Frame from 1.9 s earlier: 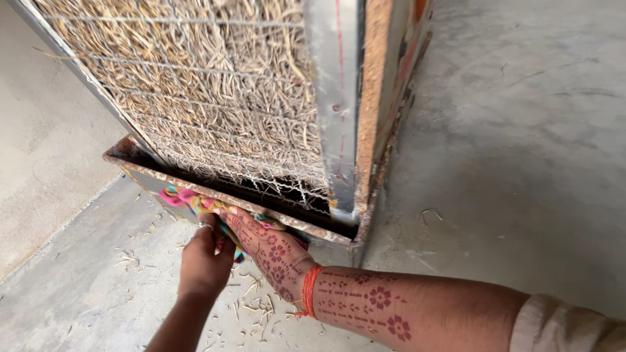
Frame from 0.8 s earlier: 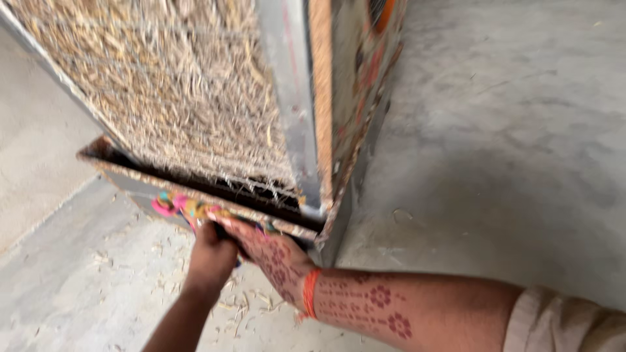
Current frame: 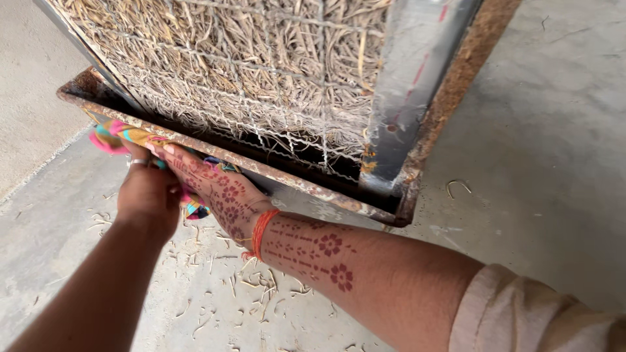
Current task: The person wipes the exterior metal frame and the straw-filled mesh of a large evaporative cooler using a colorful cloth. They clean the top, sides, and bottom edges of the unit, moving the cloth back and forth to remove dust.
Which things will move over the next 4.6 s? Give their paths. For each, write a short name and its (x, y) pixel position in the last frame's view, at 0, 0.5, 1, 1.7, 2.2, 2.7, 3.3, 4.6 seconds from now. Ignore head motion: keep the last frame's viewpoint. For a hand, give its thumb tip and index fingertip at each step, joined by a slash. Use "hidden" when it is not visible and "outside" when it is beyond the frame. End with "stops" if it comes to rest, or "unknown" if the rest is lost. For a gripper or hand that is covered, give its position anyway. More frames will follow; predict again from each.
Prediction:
colorful striped cloth: (152, 149) (144, 140) (110, 143) (244, 152) (265, 206) (298, 232) (175, 179) hidden
left hand: (153, 152)/(171, 145) (158, 147)/(166, 139) (102, 162)/(79, 117) (248, 225)/(245, 147) (253, 245)/(272, 169) (279, 227)/(296, 180) (145, 204)/(156, 173) unknown
right hand: (218, 179)/(187, 154) (219, 190)/(204, 164) (153, 237)/(147, 218) (290, 251)/(291, 232) (316, 280)/(308, 261) (350, 290)/(337, 253) (169, 206)/(147, 130) unknown

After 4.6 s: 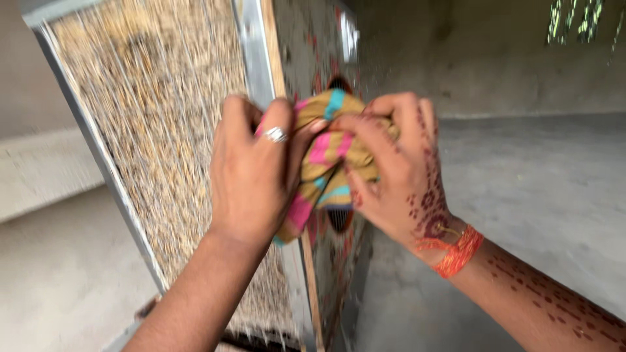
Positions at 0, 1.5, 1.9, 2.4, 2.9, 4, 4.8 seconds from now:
colorful striped cloth: (328, 156) outside outside outside (261, 43) (270, 76) (251, 25)
left hand: (315, 127)/(286, 121) outside outside outside (240, 37)/outside (228, 64)/outside (210, 28)/outside
right hand: (350, 164)/(342, 121) outside outside outside (285, 61)/(270, 15) (285, 90)/outside (264, 25)/outside

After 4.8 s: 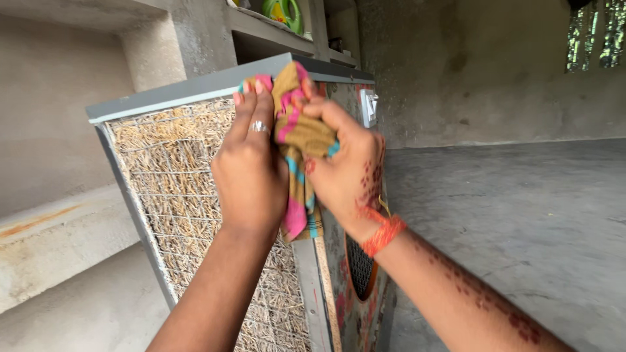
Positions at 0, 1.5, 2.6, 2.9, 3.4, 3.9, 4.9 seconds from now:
colorful striped cloth: (298, 142) (317, 186) (216, 147) (169, 154) (138, 166) (150, 130) (183, 306)
left hand: (263, 141)/(265, 91) (282, 181)/(294, 134) (175, 116)/(173, 71) (133, 123)/(129, 118) (113, 153)/(107, 144) (138, 166)/(136, 151) (179, 282)/(177, 280)
right hand: (309, 142)/(308, 106) (344, 194)/(327, 149) (187, 99)/(165, 80) (124, 102)/(128, 89) (104, 119)/(103, 113) (107, 167)/(110, 139) (154, 261)/(170, 268)

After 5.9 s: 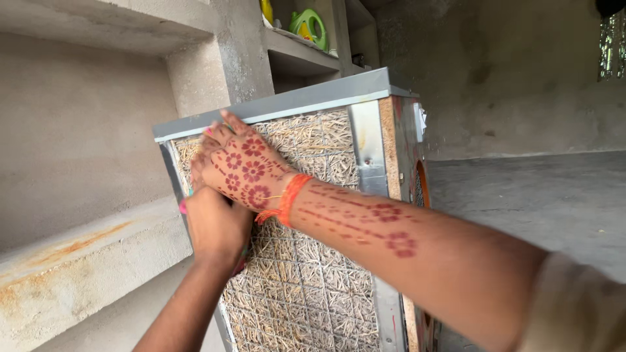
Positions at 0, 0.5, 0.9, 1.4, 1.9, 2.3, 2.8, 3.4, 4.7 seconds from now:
colorful striped cloth: (220, 200) (236, 153) (240, 143) (309, 137) (303, 132) (299, 166) (296, 190) (288, 211) (303, 208)
left hand: (248, 181)/(223, 159) (260, 169)/(244, 130) (277, 175)/(258, 108) (305, 185)/(294, 102) (296, 200)/(299, 115) (285, 220)/(295, 138) (296, 238)/(286, 171) (305, 262)/(274, 195) (329, 241)/(315, 217)
right hand: (215, 168)/(209, 149) (253, 147)/(240, 123) (290, 130)/(254, 90) (342, 150)/(308, 104) (343, 172)/(312, 110) (322, 172)/(303, 139) (316, 201)/(296, 169) (304, 215)/(282, 189) (309, 207)/(287, 177)

